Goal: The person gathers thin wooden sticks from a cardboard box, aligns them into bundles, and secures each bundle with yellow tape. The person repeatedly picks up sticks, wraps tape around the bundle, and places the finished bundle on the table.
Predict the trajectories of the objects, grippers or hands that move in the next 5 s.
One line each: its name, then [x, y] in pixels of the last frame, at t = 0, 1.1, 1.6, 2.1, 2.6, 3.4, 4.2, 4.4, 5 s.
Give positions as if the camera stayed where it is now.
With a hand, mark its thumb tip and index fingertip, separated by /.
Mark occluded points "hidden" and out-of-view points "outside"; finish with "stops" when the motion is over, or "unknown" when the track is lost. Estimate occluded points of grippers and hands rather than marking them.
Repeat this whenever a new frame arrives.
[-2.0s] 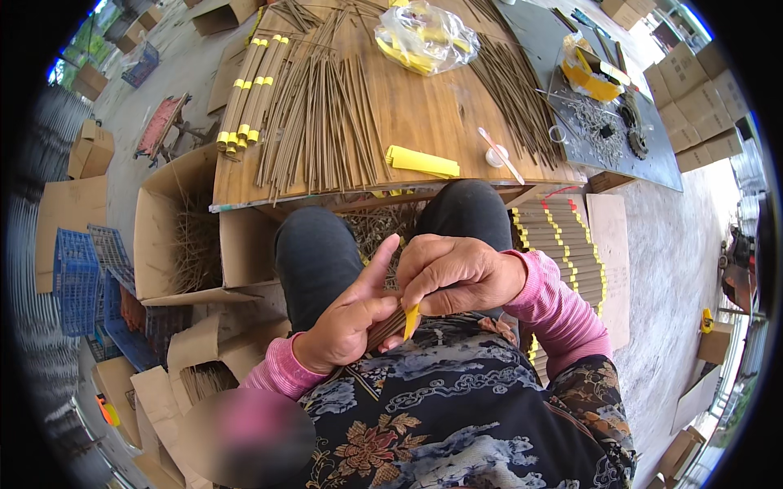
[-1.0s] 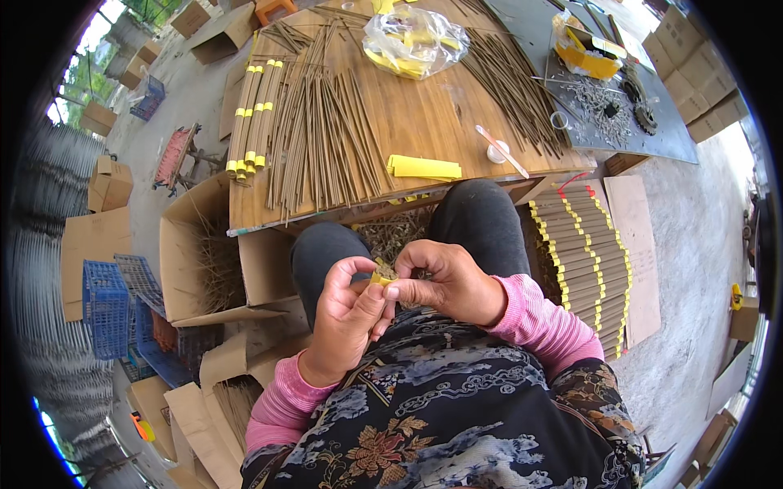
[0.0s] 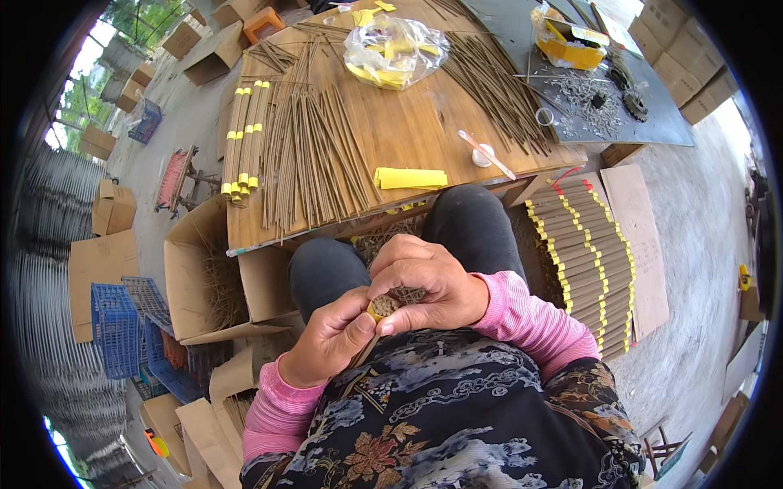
bundle of thin brown sticks: [373, 333] [381, 274] [389, 262] [377, 260] [367, 253] [350, 274] [345, 278] [340, 275] [346, 273]
yellow paper strip: [373, 312] [388, 227] [396, 213] [379, 206] [330, 180] [312, 209] [308, 202] [297, 203] [309, 203]
small plastic glue spatula: [487, 154] [482, 141] [499, 155] [504, 154] [477, 161] [353, 219] [357, 242] [380, 221] [373, 210]
left hand: [370, 319]/[393, 306] [372, 223]/[387, 216] [386, 210]/[400, 205] [362, 204]/[381, 197] [296, 183]/[340, 165] [289, 206]/[335, 184] [275, 206]/[327, 186] [266, 208]/[316, 188] [276, 208]/[326, 188]
right hand: [386, 335]/[381, 297] [495, 160]/[501, 162] [510, 162]/[510, 160] [521, 158]/[523, 159] [515, 169]/[506, 174] [409, 208]/[399, 213] [412, 222]/[405, 232] [428, 207]/[420, 216] [423, 203]/[413, 210]

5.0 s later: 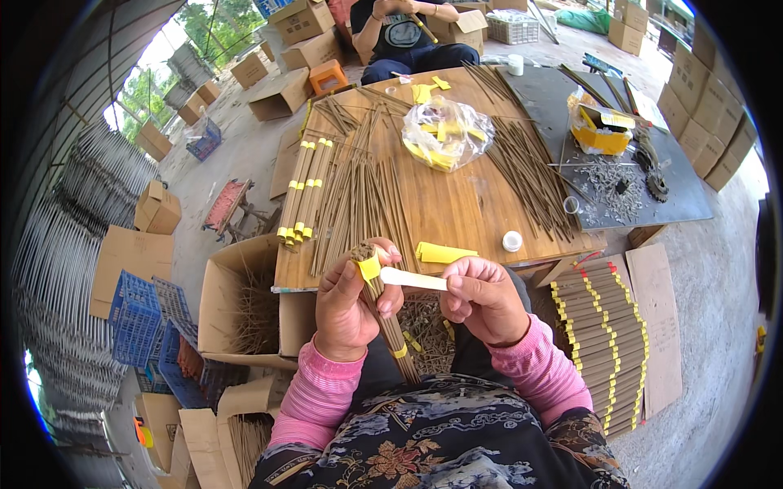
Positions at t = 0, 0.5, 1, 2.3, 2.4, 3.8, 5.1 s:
bundle of thin brown sticks: [389, 324] [388, 323] [387, 323] [419, 294] [420, 296] [396, 359] [465, 292]
yellow paper strip: [369, 267] [367, 270] [365, 269] [423, 307] [423, 310] [405, 317] [330, 253]
small plastic glue spatula: [416, 280] [401, 276] [401, 289] [514, 242] stops
left hand: [344, 265]/[384, 258] [345, 263]/[385, 256] [343, 263]/[383, 255] [418, 303]/[420, 299] [420, 308]/[423, 306] [399, 316]/[425, 301] [321, 247]/[346, 242]
right hand: [455, 280]/[446, 284] [445, 288]/[435, 279] [440, 303]/[433, 285] [465, 291]/[478, 257] [435, 318]/[443, 275] [409, 334]/[396, 308] [475, 320]/[463, 249]

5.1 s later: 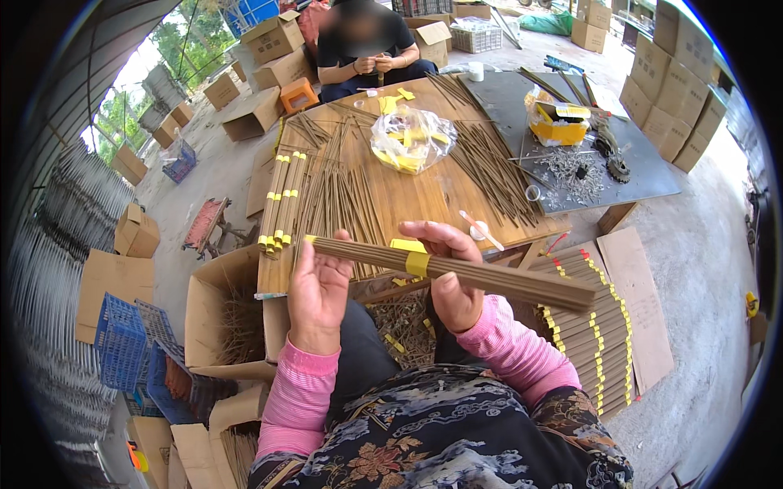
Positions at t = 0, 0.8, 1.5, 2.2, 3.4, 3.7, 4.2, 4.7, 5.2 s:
bundle of thin brown sticks: [434, 267] [338, 292] [335, 283] [334, 288] [340, 276] [358, 286] [382, 337] [358, 386] [363, 367]
yellow paper strip: [311, 241] [418, 362] [410, 347] [416, 350] hidden hidden hidden hidden hidden
left hand: [301, 242]/[323, 237] [298, 229]/[301, 205] [287, 213]/[298, 202] [300, 224]/[301, 204] [368, 263]/[363, 250] [393, 282]/[369, 248] [403, 356]/[399, 327] [396, 352]/[401, 353] [372, 335]/[394, 345]
right hand: [443, 282]/[427, 223] [325, 315]/[339, 317] [323, 300]/[326, 292] [328, 311]/[334, 310] [344, 302]/[328, 276] [334, 316]/[317, 284] [371, 360]/[367, 317] [387, 346]/[385, 333] [381, 346]/[375, 331]

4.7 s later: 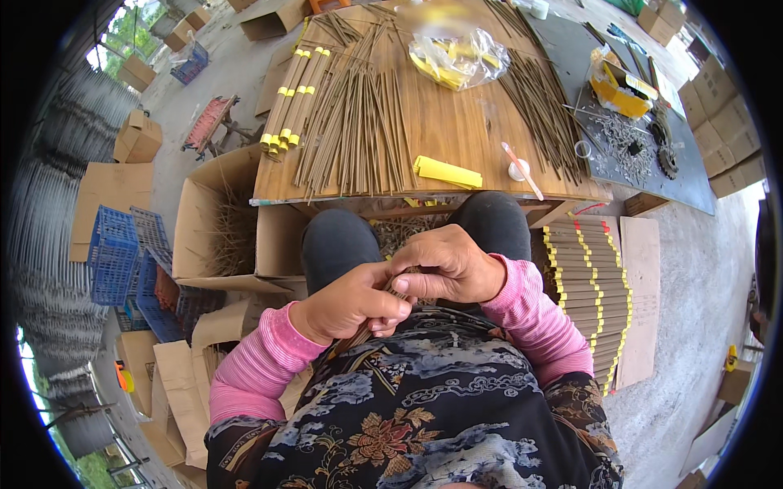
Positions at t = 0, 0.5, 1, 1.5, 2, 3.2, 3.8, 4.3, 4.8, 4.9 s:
bundle of thin brown sticks: [357, 334] [367, 311] [341, 287] [348, 296] [358, 303] [328, 306] stops
stack of yellow paper strips: [448, 172] [448, 172] [448, 172] [448, 172] [448, 172] [448, 172] [434, 170] [433, 177] stops
left hand: [409, 299]/[415, 299] [384, 273]/[408, 287] [355, 239]/[376, 259] [361, 247]/[387, 268] [368, 256]/[397, 277] [353, 240]/[368, 261] [357, 239]/[371, 260] [360, 241]/[375, 260] stops
right hand: [401, 290]/[400, 272] [393, 288]/[389, 267] [421, 190]/[427, 175] [383, 261]/[370, 239] [396, 277]/[378, 259] [442, 192]/[446, 176] [446, 192]/[444, 173] [447, 191]/[448, 182] [451, 165]/[453, 163] [449, 150]/[451, 147]

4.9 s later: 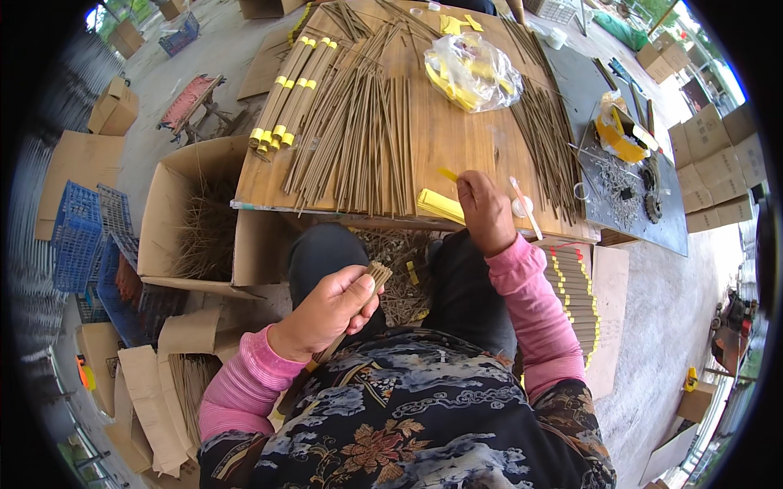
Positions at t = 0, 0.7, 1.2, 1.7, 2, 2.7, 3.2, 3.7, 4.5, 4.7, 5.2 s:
bundle of thin brown sticks: [333, 345] [379, 277] [379, 276] [378, 280] [376, 306] [390, 282] [409, 309] [420, 321] [390, 358] [388, 350] [385, 358]
yellow paper strip: [449, 175] [373, 290] [372, 288] [374, 284] [380, 288] [377, 268] [393, 298] [394, 317] [419, 337] [423, 341] [422, 360]
left hand: [371, 278]/[382, 293] [370, 293]/[383, 300] [367, 293]/[386, 291] [369, 293]/[386, 278] [368, 287]/[390, 301] [378, 297]/[389, 274] [395, 318]/[408, 279] [411, 327]/[394, 265] [412, 325]/[414, 271] [400, 308]/[413, 271] [406, 319]/[438, 295]
right hand: [463, 182]/[465, 178] [381, 298]/[391, 301] [380, 296]/[386, 298] [382, 294]/[389, 298] [387, 296]/[398, 303] [394, 301]/[398, 298] [411, 326]/[397, 319] [418, 338]/[405, 322] [434, 339]/[417, 329] [435, 337]/[411, 329] [446, 351]/[424, 344]

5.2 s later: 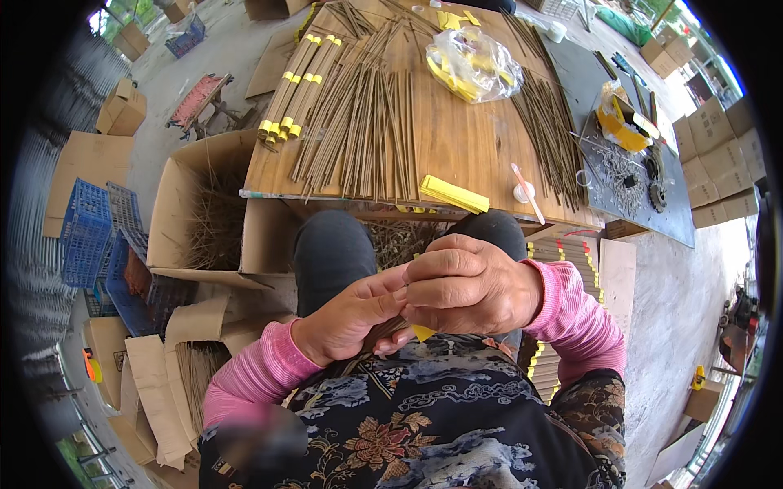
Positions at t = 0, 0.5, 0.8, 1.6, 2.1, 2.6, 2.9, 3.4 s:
bundle of thin brown sticks: [385, 329] [402, 277] [406, 275] [412, 321] [448, 282] [475, 247] [493, 236] [486, 233]
small plastic glue spatula: [527, 193] [527, 193] [527, 193] [527, 193] [527, 193] [520, 188] [548, 190] [540, 198]
yellow paper strip: [422, 331] [408, 294] [403, 286] [425, 303] [450, 290] [469, 204] [486, 189] [480, 183]
left hand: [406, 287]/[440, 270] [401, 294]/[386, 230] [400, 291]/[401, 260] [416, 290]/[438, 268] [439, 274]/[447, 281] [465, 196]/[469, 190] [480, 179]/[485, 176] [472, 174]/[484, 178]
right hand: [446, 323]/[424, 313] [414, 328]/[436, 269] [418, 299]/[424, 291] [433, 317]/[436, 274] [452, 301]/[459, 255] [525, 205]/[530, 213] [565, 207]/[564, 206] [551, 207]/[550, 205]

